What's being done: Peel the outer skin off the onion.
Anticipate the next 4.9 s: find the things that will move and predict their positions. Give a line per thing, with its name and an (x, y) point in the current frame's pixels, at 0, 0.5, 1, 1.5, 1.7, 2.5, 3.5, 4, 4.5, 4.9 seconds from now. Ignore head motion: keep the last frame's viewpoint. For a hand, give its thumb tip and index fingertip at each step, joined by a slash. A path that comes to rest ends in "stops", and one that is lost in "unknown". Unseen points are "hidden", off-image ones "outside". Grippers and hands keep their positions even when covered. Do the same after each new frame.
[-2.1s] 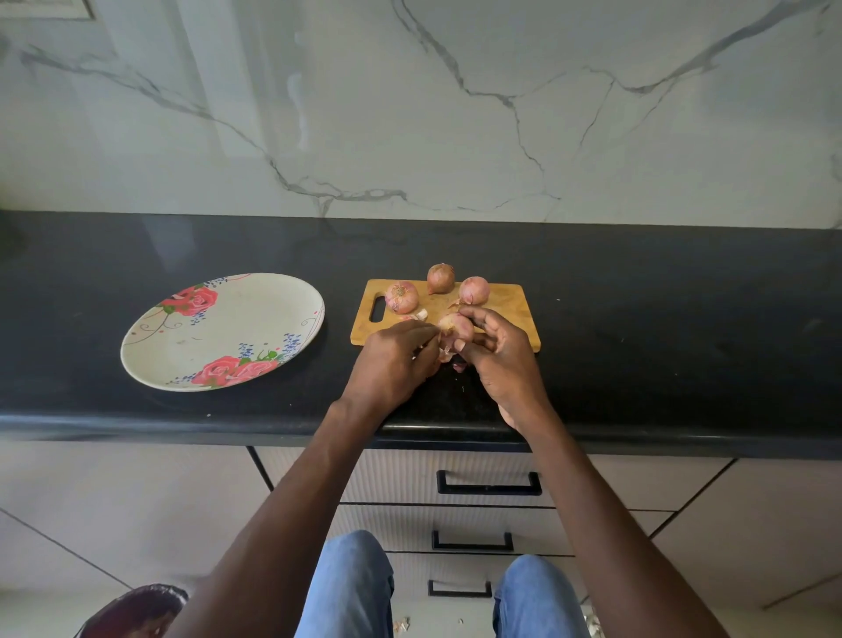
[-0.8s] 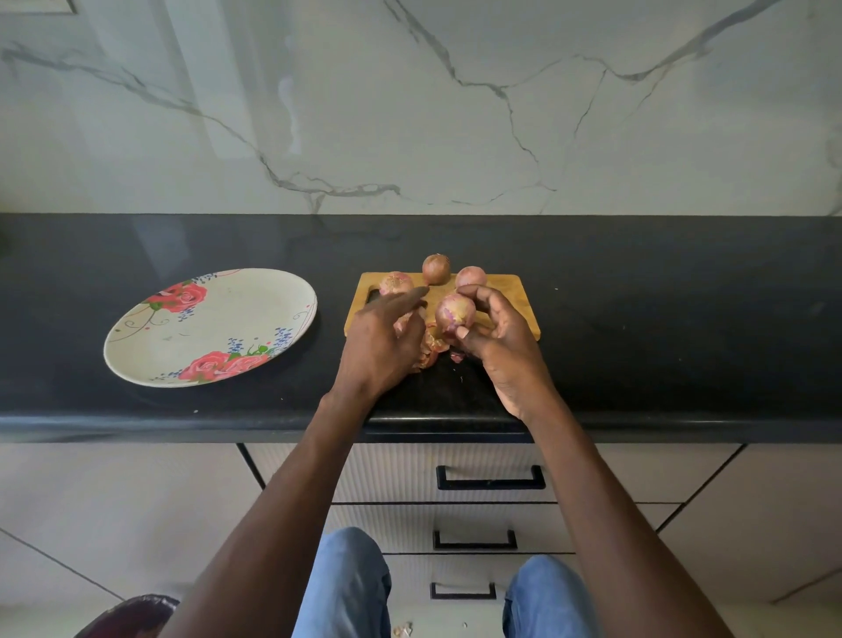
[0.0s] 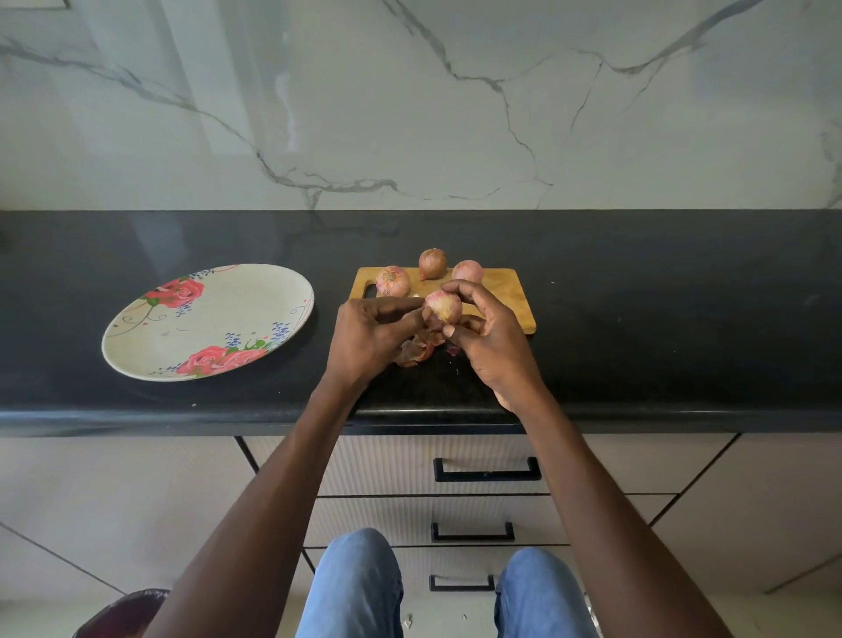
left hand: (425, 310)/(427, 298) (419, 302)/(430, 298) (412, 308)/(418, 297) (398, 303)/(402, 286) (405, 299)/(413, 286) (404, 309)/(423, 297) (424, 312)/(428, 293) (424, 311)/(430, 299) stops
right hand: (435, 327)/(436, 286) (434, 330)/(437, 290) (437, 327)/(443, 289) (441, 321)/(455, 289) (437, 325)/(455, 290) (431, 333)/(454, 291) (446, 326)/(437, 284) stops

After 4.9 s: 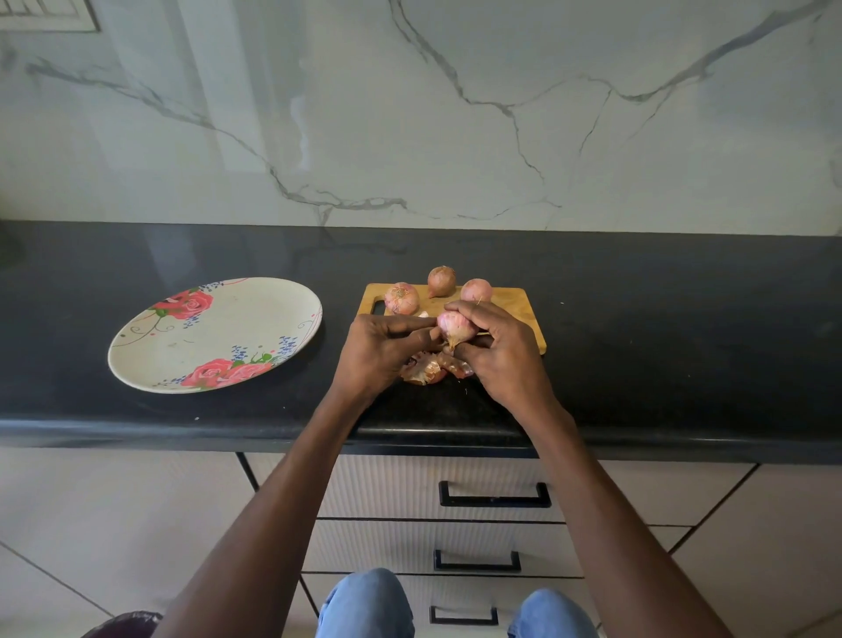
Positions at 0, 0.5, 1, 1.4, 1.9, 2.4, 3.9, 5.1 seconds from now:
left hand: (434, 332)/(440, 317) (431, 330)/(436, 330) (423, 329)/(430, 332) (415, 323)/(423, 328) (400, 317)/(412, 323) (415, 316)/(417, 307) (423, 329)/(433, 315) (428, 330)/(429, 329)
right hand: (455, 348)/(446, 305) (458, 345)/(449, 302) (453, 345)/(450, 301) (452, 342)/(457, 292) (456, 332)/(463, 291) (459, 341)/(452, 294) (449, 346)/(444, 300) (454, 348)/(442, 307)

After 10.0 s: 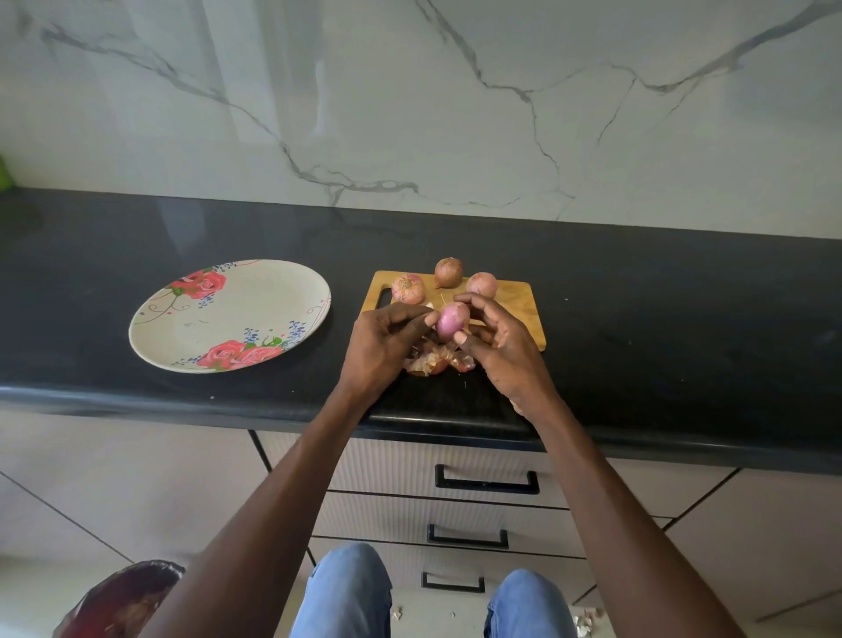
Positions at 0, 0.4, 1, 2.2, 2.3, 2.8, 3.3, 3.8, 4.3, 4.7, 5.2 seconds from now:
left hand: (430, 316)/(437, 315) (431, 317)/(434, 323) (425, 314)/(429, 323) (428, 318)/(430, 318) (425, 317)/(429, 319) (405, 313)/(417, 301) (400, 318)/(418, 300) (437, 320)/(435, 299) (433, 320)/(437, 308) stops

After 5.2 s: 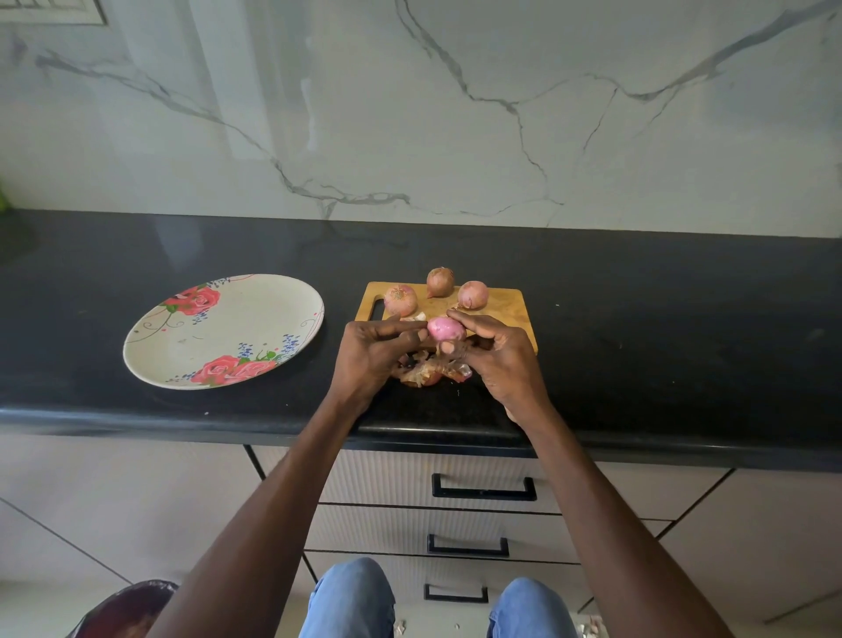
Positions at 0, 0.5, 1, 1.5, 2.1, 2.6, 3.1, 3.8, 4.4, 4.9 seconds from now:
left hand: (422, 333)/(426, 323) (422, 336)/(425, 325) (427, 336)/(431, 327) (426, 335)/(429, 327) (428, 332)/(434, 324) (413, 327)/(423, 332) (423, 331)/(426, 320) (420, 337)/(421, 329) (412, 329)/(413, 322) (399, 323)/(401, 306)
right hand: (441, 345)/(448, 311) (443, 347)/(450, 313) (444, 346)/(449, 317) (444, 347)/(448, 319) (441, 345)/(450, 311) (442, 348)/(449, 315) (444, 343)/(455, 308) (442, 346)/(447, 313) (443, 347)/(444, 307) (455, 331)/(456, 300)

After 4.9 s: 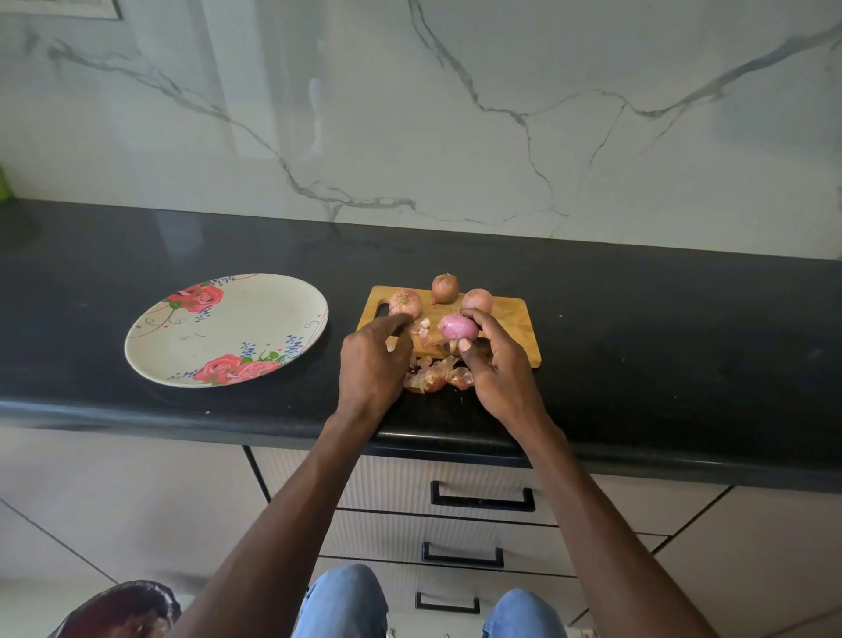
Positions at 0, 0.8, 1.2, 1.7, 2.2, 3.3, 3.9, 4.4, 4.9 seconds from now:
small pink-purple onion: (458, 328) (455, 332) (453, 332) (457, 330) (458, 334) (448, 343) (449, 339) (446, 342) (455, 331)
left hand: (405, 328)/(407, 311) (423, 340)/(428, 334) (412, 337)/(415, 335) (405, 330)/(411, 318) (433, 336)/(434, 327) (430, 340)/(424, 344) (428, 338)/(431, 339) (433, 340)/(425, 347) (409, 334)/(412, 324)
right hand: (461, 339)/(462, 307) (455, 350)/(458, 312) (455, 347)/(456, 312) (461, 345)/(459, 309) (462, 352)/(455, 312) (457, 358)/(444, 319) (461, 358)/(446, 317) (456, 358)/(443, 321) (460, 343)/(455, 309)

